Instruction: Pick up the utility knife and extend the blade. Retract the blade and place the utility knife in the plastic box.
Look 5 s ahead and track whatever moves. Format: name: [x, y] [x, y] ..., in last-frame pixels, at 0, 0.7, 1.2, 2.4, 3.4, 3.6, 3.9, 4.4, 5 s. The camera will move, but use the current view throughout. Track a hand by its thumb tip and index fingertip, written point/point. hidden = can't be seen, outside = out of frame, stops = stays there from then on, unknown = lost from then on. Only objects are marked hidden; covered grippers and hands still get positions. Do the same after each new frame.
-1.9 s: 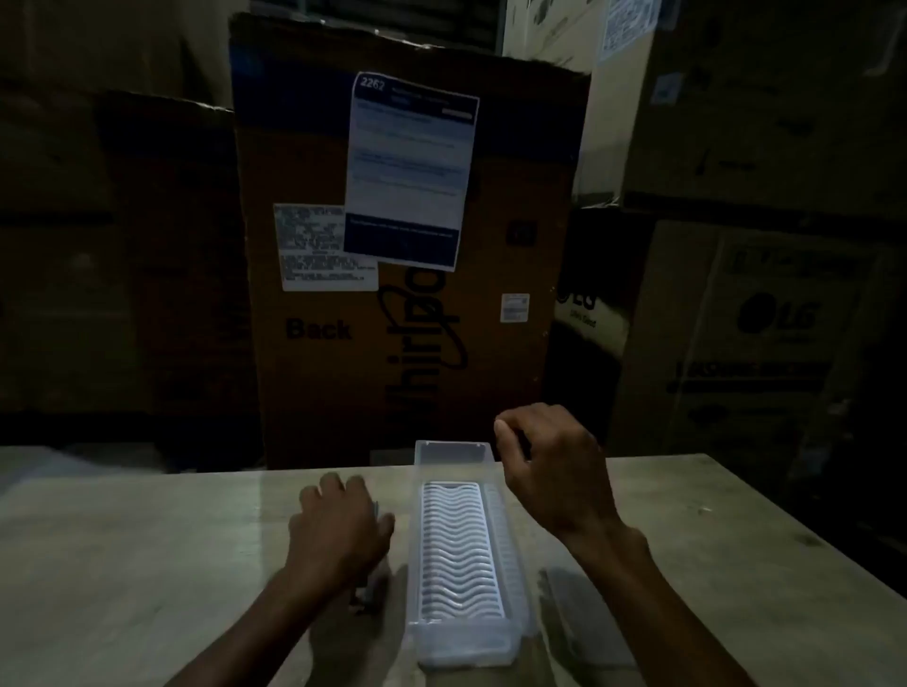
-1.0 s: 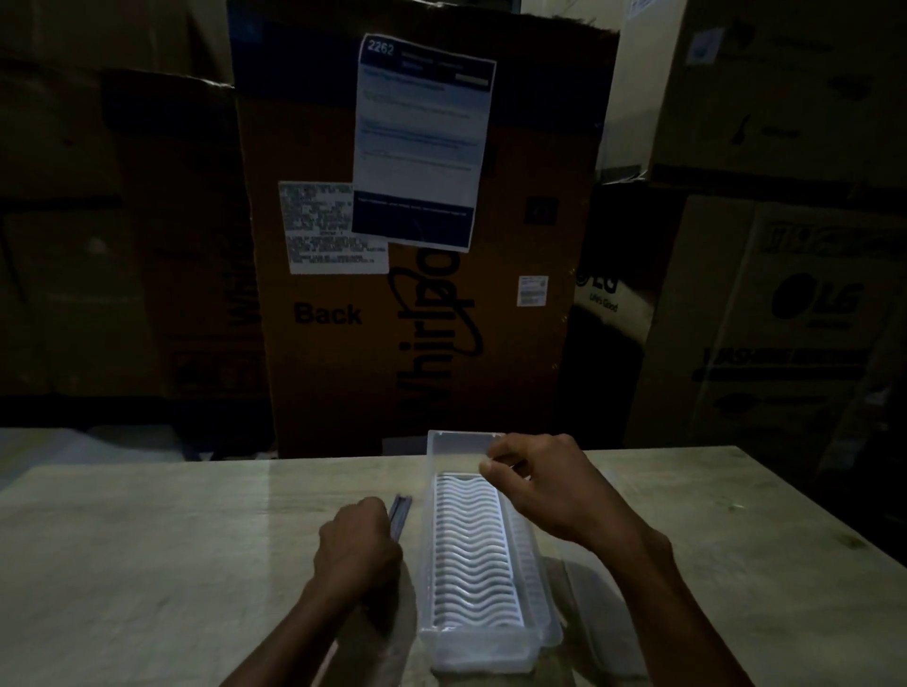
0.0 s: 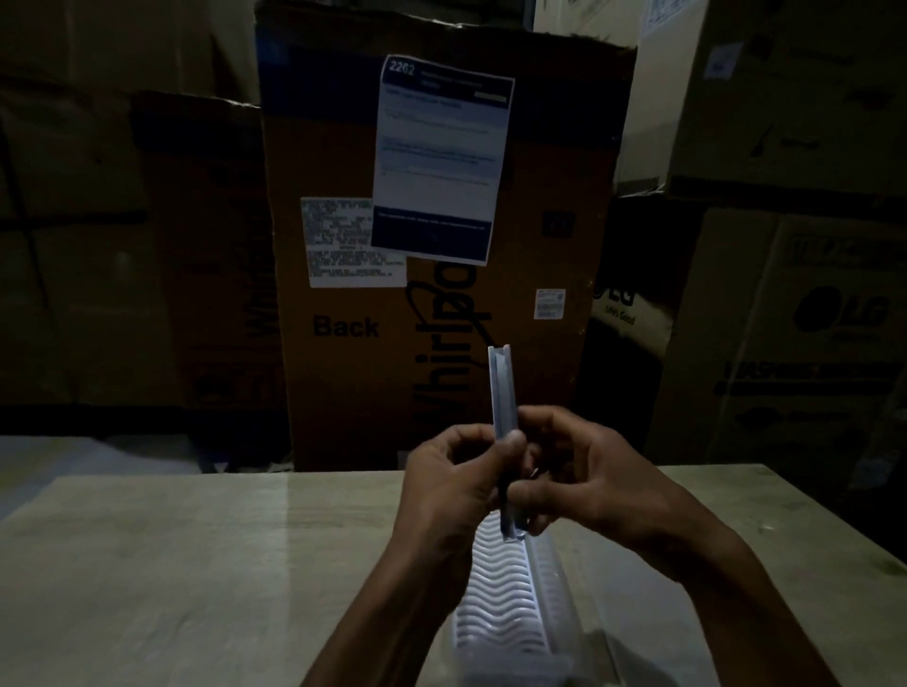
metal utility knife: [506, 442] [538, 441] [529, 435] [568, 443] [598, 439] [597, 440] [591, 446] [576, 457] [515, 443]
left hand: [518, 442]/[511, 438] [540, 436]/[563, 440] [521, 417]/[562, 429] [526, 409]/[595, 475] [553, 423]/[618, 494] [553, 423]/[619, 491] [550, 418]/[616, 488] [543, 411]/[614, 469] [513, 426]/[539, 420]
right hand: [512, 492]/[502, 416] [543, 480]/[538, 397] [542, 470]/[531, 400] [580, 426]/[584, 359] [619, 412]/[615, 354] [619, 415]/[614, 358] [610, 420]/[604, 366] [596, 445]/[590, 360] [561, 442]/[561, 410]

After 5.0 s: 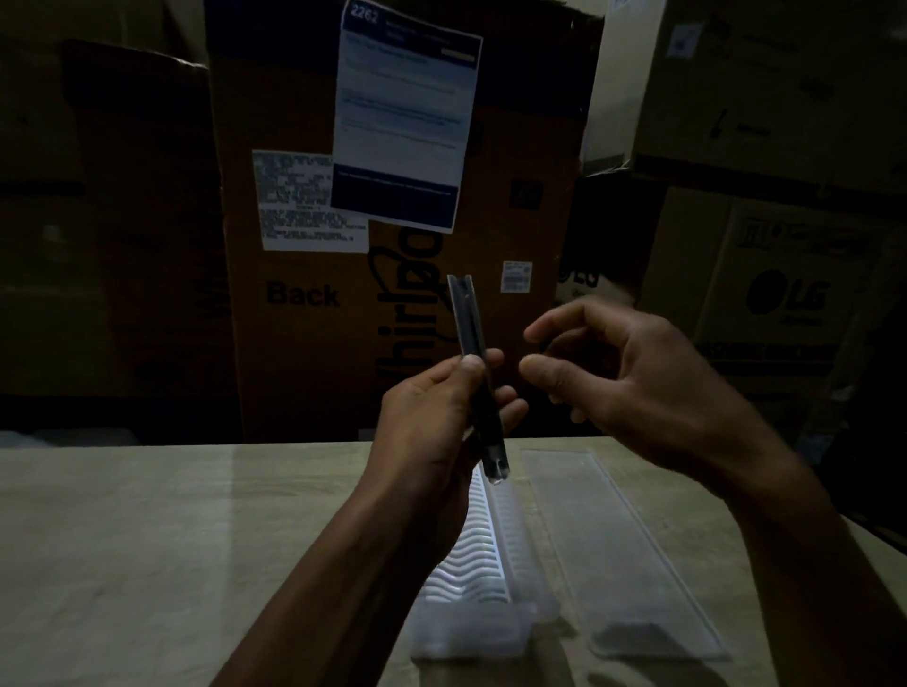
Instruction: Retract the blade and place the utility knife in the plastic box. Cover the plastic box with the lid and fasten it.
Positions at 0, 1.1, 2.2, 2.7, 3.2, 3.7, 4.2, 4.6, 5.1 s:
metal utility knife: [478, 378] [453, 479] [450, 528] stops
clear plastic lid: [616, 545] [616, 545] [616, 545] [601, 540] [618, 498] [592, 363] [473, 471] [466, 480] [464, 501]
left hand: [477, 360]/[504, 356] [460, 343]/[398, 275] [434, 347]/[393, 295] [434, 356]/[399, 302] [433, 362]/[406, 315] [428, 409]/[418, 380] [421, 451]/[407, 435] [407, 437]/[429, 438] [420, 464]/[409, 430]
right hand: [527, 367]/[527, 333] [438, 484]/[450, 485] [431, 475]/[452, 487] [513, 531]/[548, 499] [576, 449]/[578, 442] [640, 328]/[660, 305] [506, 436]/[503, 421] [499, 442]/[495, 437] [487, 458]/[502, 452]

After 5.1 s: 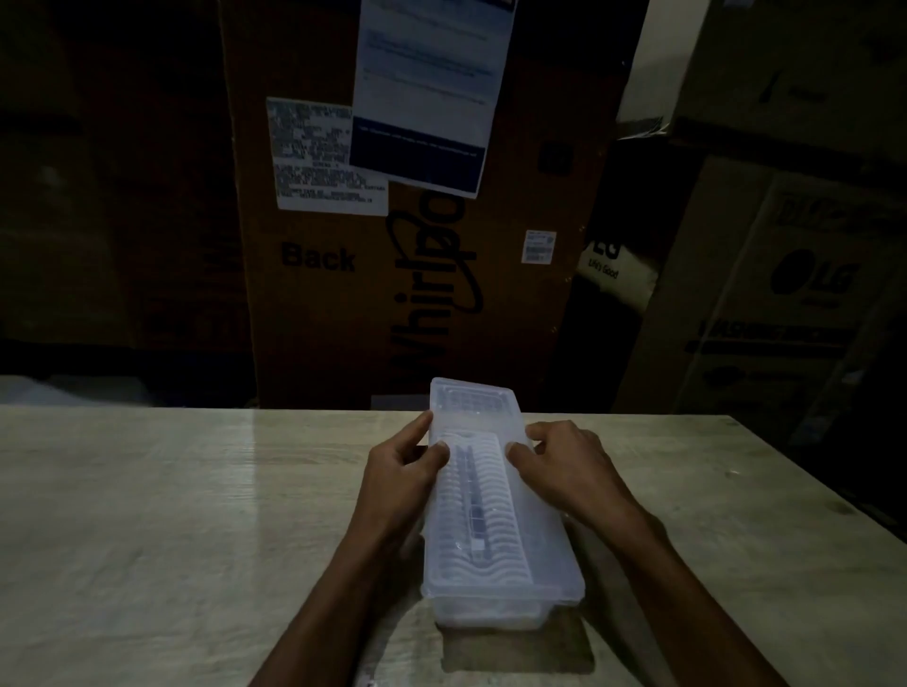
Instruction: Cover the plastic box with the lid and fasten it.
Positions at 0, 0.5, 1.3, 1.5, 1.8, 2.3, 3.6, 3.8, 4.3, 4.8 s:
left hand: [444, 442]/[431, 406] [447, 452]/[433, 408] [461, 418]/[450, 381] [457, 425]/[455, 398] [482, 485]/[466, 436] [477, 479]/[468, 443] [501, 426]/[509, 382] [492, 419]/[509, 377] [479, 433]/[479, 408] [484, 437]/[469, 431]
right hand: [510, 438]/[523, 431] [498, 413]/[508, 391] [469, 423]/[502, 392] [469, 421]/[503, 393] [472, 422]/[502, 396] [483, 457]/[500, 429] [476, 467]/[499, 408] [478, 462]/[502, 409] [489, 472]/[495, 438] [495, 466]/[495, 435]

